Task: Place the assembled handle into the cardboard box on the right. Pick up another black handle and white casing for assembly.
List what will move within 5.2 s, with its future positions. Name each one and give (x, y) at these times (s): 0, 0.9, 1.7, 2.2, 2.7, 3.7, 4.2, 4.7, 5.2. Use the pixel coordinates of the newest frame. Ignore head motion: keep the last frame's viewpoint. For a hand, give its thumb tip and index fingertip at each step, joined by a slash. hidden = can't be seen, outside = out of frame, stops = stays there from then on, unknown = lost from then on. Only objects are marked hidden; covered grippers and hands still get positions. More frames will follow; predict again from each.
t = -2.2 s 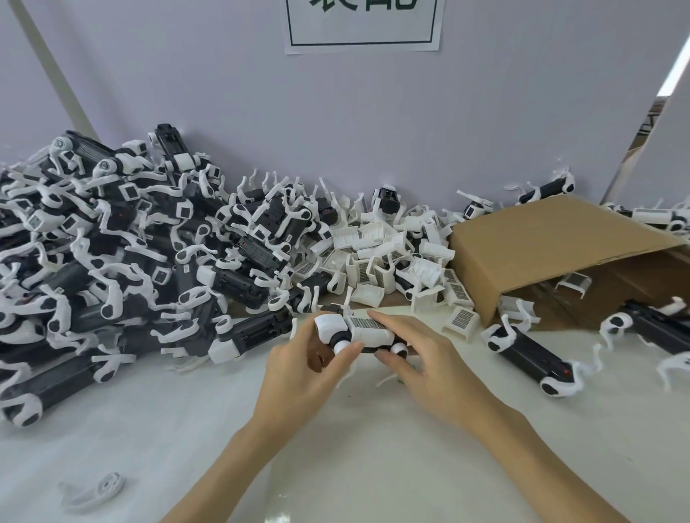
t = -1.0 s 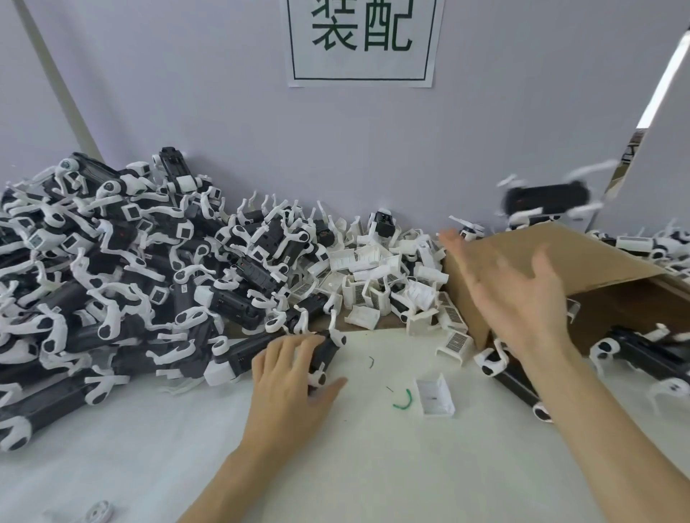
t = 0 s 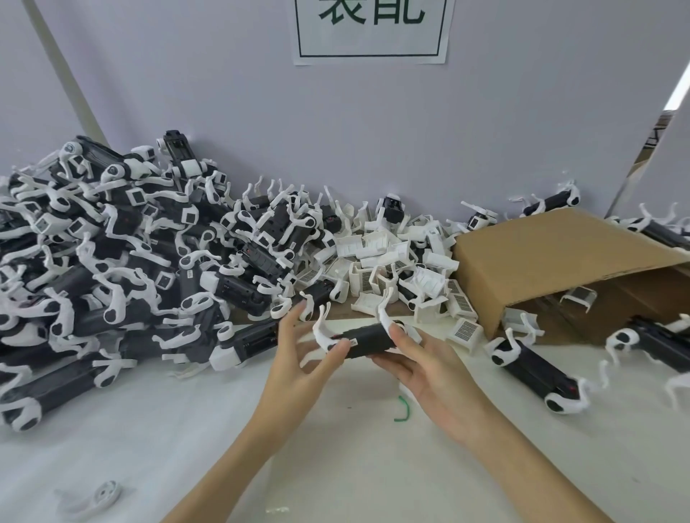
black handle with white legs: (364, 340) (373, 338) (358, 346) (368, 349) (369, 351) (299, 375) (352, 340) (373, 372) (369, 343)
left hand: (347, 344)/(316, 301) (330, 385)/(348, 309) (355, 365)/(358, 335) (368, 367)/(367, 336) (331, 327)/(358, 342) (227, 308)/(281, 350) (336, 331)/(332, 322) (375, 368)/(384, 335) (361, 371)/(350, 309)
right hand: (391, 324)/(370, 329) (397, 334)/(382, 334) (389, 327)/(363, 334) (371, 375)/(370, 349) (375, 366)/(383, 343) (323, 411)/(332, 354) (382, 342)/(380, 316) (390, 376)/(366, 336) (378, 366)/(396, 316)

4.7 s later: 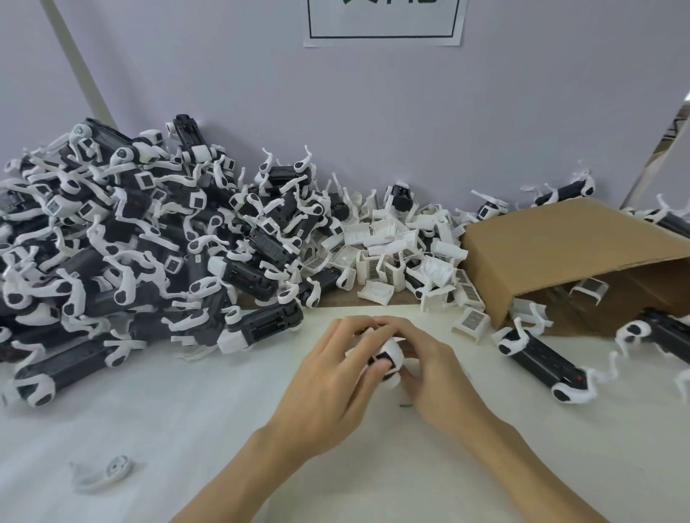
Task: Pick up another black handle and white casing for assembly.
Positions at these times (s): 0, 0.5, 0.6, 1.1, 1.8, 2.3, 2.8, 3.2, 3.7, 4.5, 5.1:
black handle with white legs: (379, 358) (376, 329) (375, 324) (381, 328) (378, 329) (378, 328) (385, 328) (382, 334) (363, 349) (352, 343) (355, 343)
white casing with grille: (376, 291) (376, 291) (376, 291) (376, 291) (376, 291) (376, 291) (376, 291) (376, 291) (376, 291) (373, 294) (396, 295)
left hand: (382, 353)/(391, 321) (367, 356)/(357, 295) (354, 349)/(356, 298) (371, 339)/(338, 287) (362, 342)/(344, 304) (336, 306)/(347, 296) (333, 305)/(359, 312) (355, 319)/(359, 308) (364, 369)/(354, 321) (356, 357)/(337, 333) (357, 356)/(337, 331)
right hand: (396, 363)/(372, 323) (384, 352)/(403, 303) (374, 361)/(401, 292) (406, 315)/(398, 300) (404, 315)/(394, 303) (416, 306)/(399, 299) (412, 310)/(403, 315) (409, 314)/(406, 305) (361, 384)/(380, 298) (377, 312)/(380, 300) (408, 297)/(402, 297)

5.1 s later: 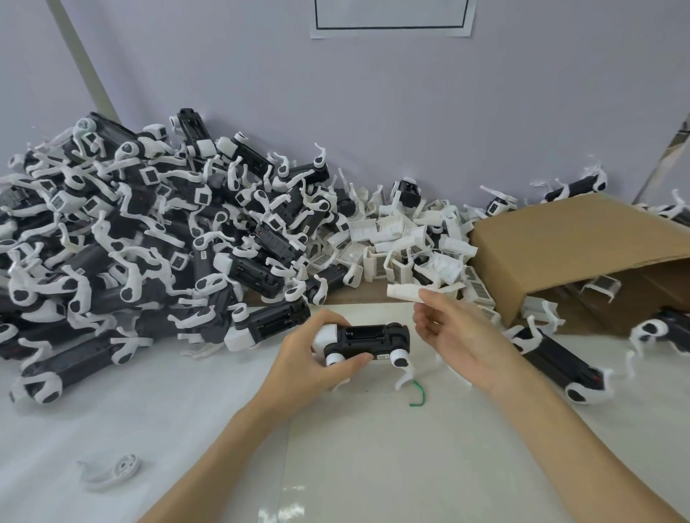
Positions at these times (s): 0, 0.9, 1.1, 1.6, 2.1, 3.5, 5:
black handle with white legs: (364, 341) (368, 348) (370, 349) (373, 354) (362, 345) (373, 344) (375, 331)
white casing with grille: (406, 292) (373, 339) (374, 342) (385, 358) (373, 351) (373, 331) (380, 320)
left hand: (366, 354)/(346, 328) (372, 373)/(353, 325) (371, 371)/(355, 328) (366, 365)/(373, 329) (366, 355)/(360, 309) (370, 355)/(366, 323) (335, 299)/(362, 288)
right hand: (420, 295)/(412, 294) (368, 356)/(372, 335) (369, 364)/(377, 339) (382, 338)/(371, 322) (365, 352)/(368, 331) (393, 314)/(374, 325) (376, 345)/(367, 317)

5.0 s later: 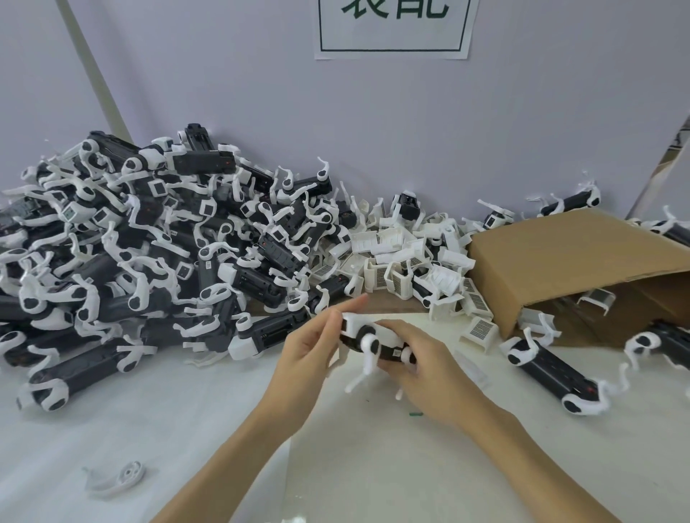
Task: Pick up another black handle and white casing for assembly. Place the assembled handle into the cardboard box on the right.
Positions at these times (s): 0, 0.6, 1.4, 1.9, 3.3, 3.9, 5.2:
black handle with white legs: (376, 342) (449, 254) hidden hidden hidden hidden hidden
black handle with white legs: (270, 332) (270, 332) (370, 349) (366, 335) (361, 334) (365, 332) (371, 332)
left hand: (338, 310)/(363, 299) (326, 318)/(331, 308) (365, 358)/(362, 322) (345, 325)/(351, 321) (360, 354)/(348, 322) (353, 330)/(343, 339) (360, 328)/(352, 319)
right hand: (377, 355)/(368, 327) (475, 262)/(442, 263) (375, 328)/(359, 342) (390, 329)/(380, 315) (410, 313)/(398, 303) (391, 323)/(384, 350) (369, 352)/(370, 330)

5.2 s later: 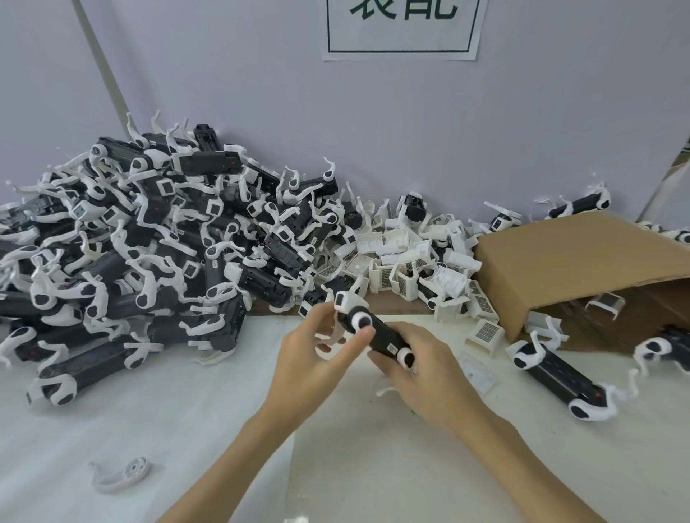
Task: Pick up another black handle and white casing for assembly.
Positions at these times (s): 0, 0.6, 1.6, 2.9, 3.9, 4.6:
black handle with white legs: (376, 332) (351, 332) (352, 336) (355, 344) (357, 339) (359, 348)
white casing with grille: (403, 285) (403, 285) (403, 285) (411, 308) (371, 330) (370, 358)
left hand: (365, 328)/(357, 319) (308, 294)/(335, 305) (335, 314)/(331, 342) (331, 325)/(333, 322) (342, 327)/(342, 317) (369, 334)/(359, 319)
right hand: (373, 352)/(375, 331) (371, 364)/(378, 305) (382, 332)/(372, 325) (426, 304)/(421, 308) (376, 343)/(373, 320) (346, 381)/(372, 340)

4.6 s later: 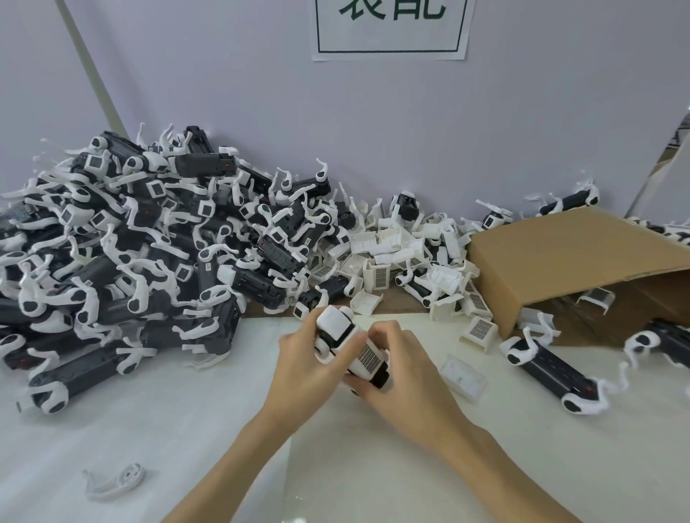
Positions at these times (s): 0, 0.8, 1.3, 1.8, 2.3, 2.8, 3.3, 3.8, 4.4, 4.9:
black handle with white legs: (354, 348) (359, 350) (349, 346) (367, 349) (364, 344) (365, 340) (363, 345) (370, 337) (375, 337) (363, 332)
white casing with grille: (365, 358) (365, 357) (357, 347) (363, 340) (364, 337) (374, 343) (374, 347) (380, 339) hidden hidden
left hand: (364, 334)/(354, 319) (352, 352)/(353, 313) (345, 323)/(342, 316) (370, 352)/(366, 329) (361, 348)/(360, 327) (362, 337)/(345, 312) (358, 331)/(348, 323) (385, 354)/(349, 316) (358, 317)/(359, 318) (310, 301)/(334, 318)
right hand: (341, 382)/(367, 340) (375, 364)/(369, 342) (360, 366)/(358, 325) (377, 339)/(372, 326) (370, 354)/(370, 331) (369, 350)/(371, 332) (380, 337)/(369, 340) (382, 332)/(362, 316) (379, 354)/(368, 312) (383, 326)/(378, 335)

